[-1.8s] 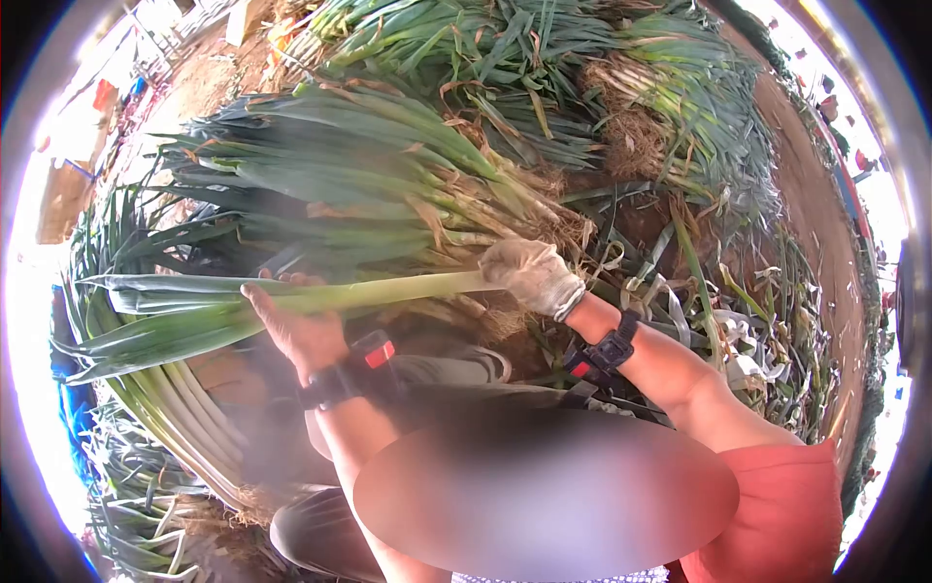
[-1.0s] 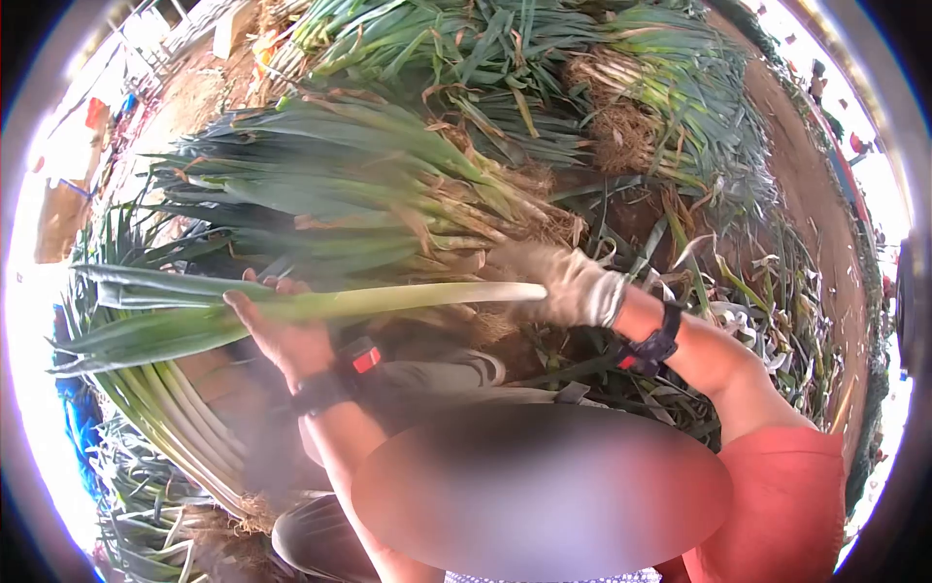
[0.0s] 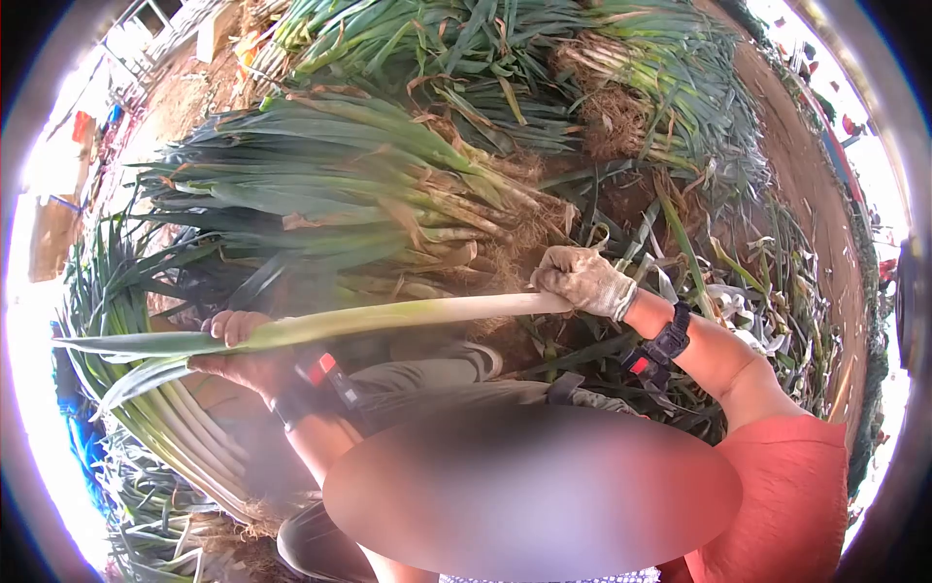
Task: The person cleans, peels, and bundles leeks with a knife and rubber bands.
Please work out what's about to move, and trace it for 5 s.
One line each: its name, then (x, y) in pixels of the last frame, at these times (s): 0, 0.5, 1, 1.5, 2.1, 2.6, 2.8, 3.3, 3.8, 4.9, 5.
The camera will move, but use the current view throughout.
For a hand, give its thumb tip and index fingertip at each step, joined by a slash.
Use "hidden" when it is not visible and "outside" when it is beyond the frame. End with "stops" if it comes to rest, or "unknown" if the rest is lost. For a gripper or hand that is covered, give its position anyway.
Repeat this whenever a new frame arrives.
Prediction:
long leek with white stalk: (306, 328) (295, 314) (278, 316) (252, 310) outside hidden outside outside outside stops
left hand: (185, 361)/(213, 331) (201, 316)/(244, 284) (217, 319)/(248, 297) (222, 319)/(235, 300) unknown
right hand: (546, 276)/(543, 278) (511, 262)/(507, 223) (525, 343)/(526, 324) (486, 318)/(479, 291) (266, 464)/(228, 439) outside outside outside outside stops

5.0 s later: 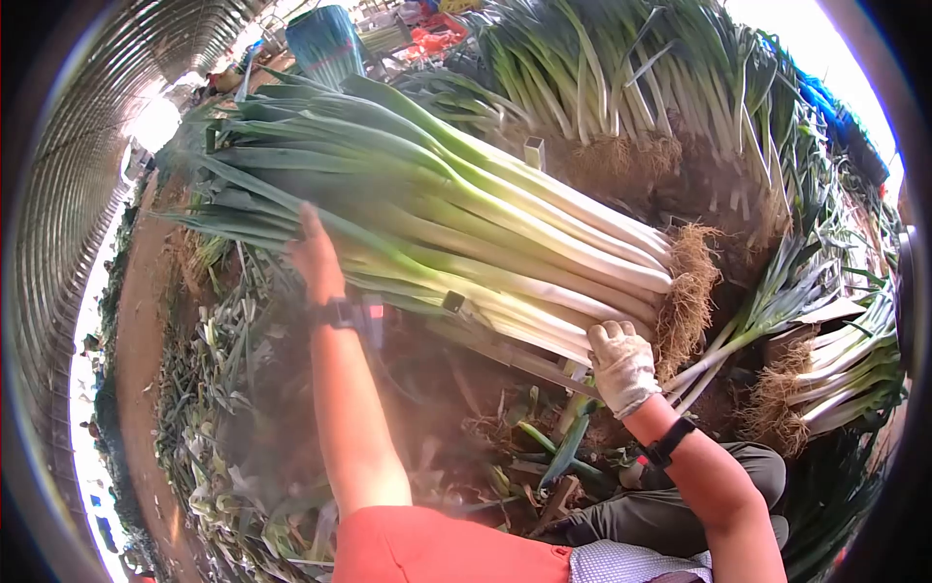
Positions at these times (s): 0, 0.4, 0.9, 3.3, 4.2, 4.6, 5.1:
long leek with white stalk: (400, 268) (398, 274) (373, 273) hidden hidden hidden hidden
left hand: (317, 214)/(290, 239) (335, 234)/(299, 247) (295, 215)/(265, 233) (862, 478)/(873, 438) unknown

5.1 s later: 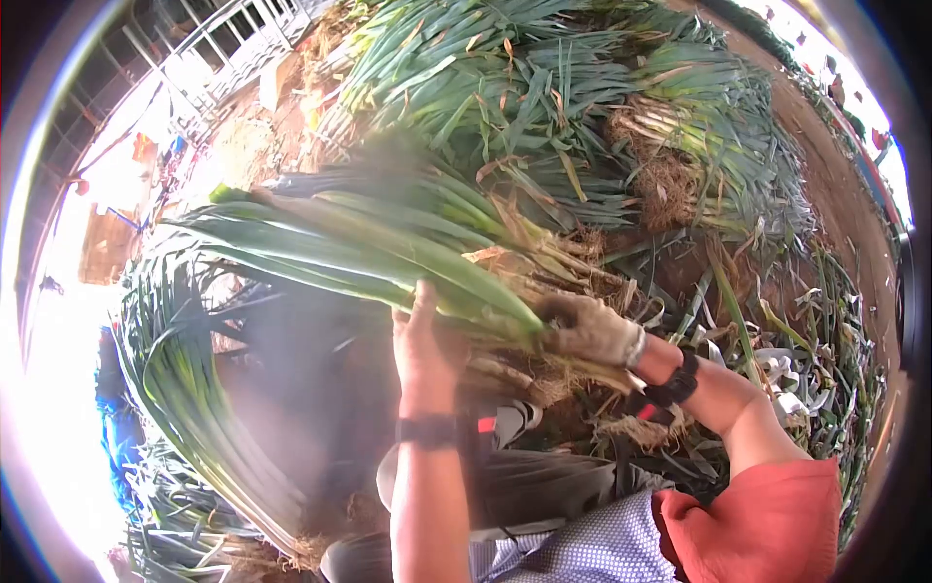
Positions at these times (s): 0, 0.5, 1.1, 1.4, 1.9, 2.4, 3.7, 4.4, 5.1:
leek with withered outer leaves: (459, 296) (358, 341) (391, 315) (459, 246) (463, 231) (404, 326) (400, 322) (399, 347) (466, 325)
outer leek leaf with white sheath: hidden hidden hidden (389, 321) (507, 396) (454, 319) (480, 333) (548, 322) (604, 348)
left hand: (432, 283)/(430, 260) (298, 336)/(294, 327) (349, 309)/(355, 297) (423, 319)/(430, 309) (435, 318)/(413, 318) (379, 309)/(406, 306) (420, 308)/(435, 315) (399, 325)/(409, 331) (460, 296)/(468, 302)
right hand: (539, 341)/(533, 320) (673, 288)/(678, 293) (567, 416)/(561, 383) (559, 366)/(561, 365) (602, 352)/(600, 332) (591, 452)/(579, 408) (524, 395)/(508, 342) (565, 371)/(555, 370) (689, 401)/(688, 400)

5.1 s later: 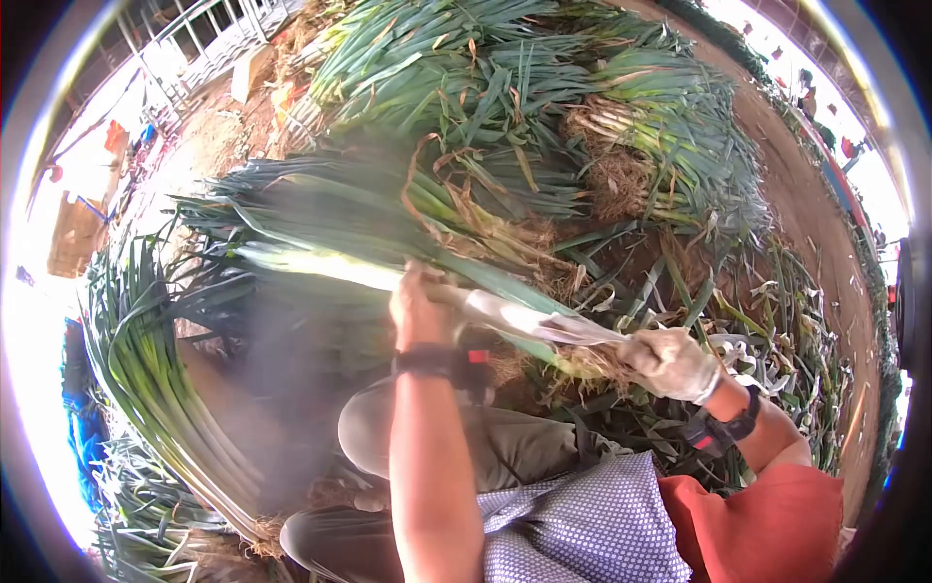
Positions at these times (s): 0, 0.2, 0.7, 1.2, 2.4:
leek with withered outer leaves: (415, 284) (386, 282) (387, 279) (386, 292) (362, 307)
outer leek leaf with white sheath: (546, 306) (649, 345) hidden hidden hidden
left hand: (411, 264)/(418, 270) (362, 258)/(374, 265) (382, 258)/(391, 261) (403, 269)/(406, 277) (340, 302)/(347, 291)
right hand: (633, 354)/(632, 356) (729, 331)/(743, 322) (466, 334)/(455, 315) (646, 317)/(649, 288) (540, 399)/(529, 415)

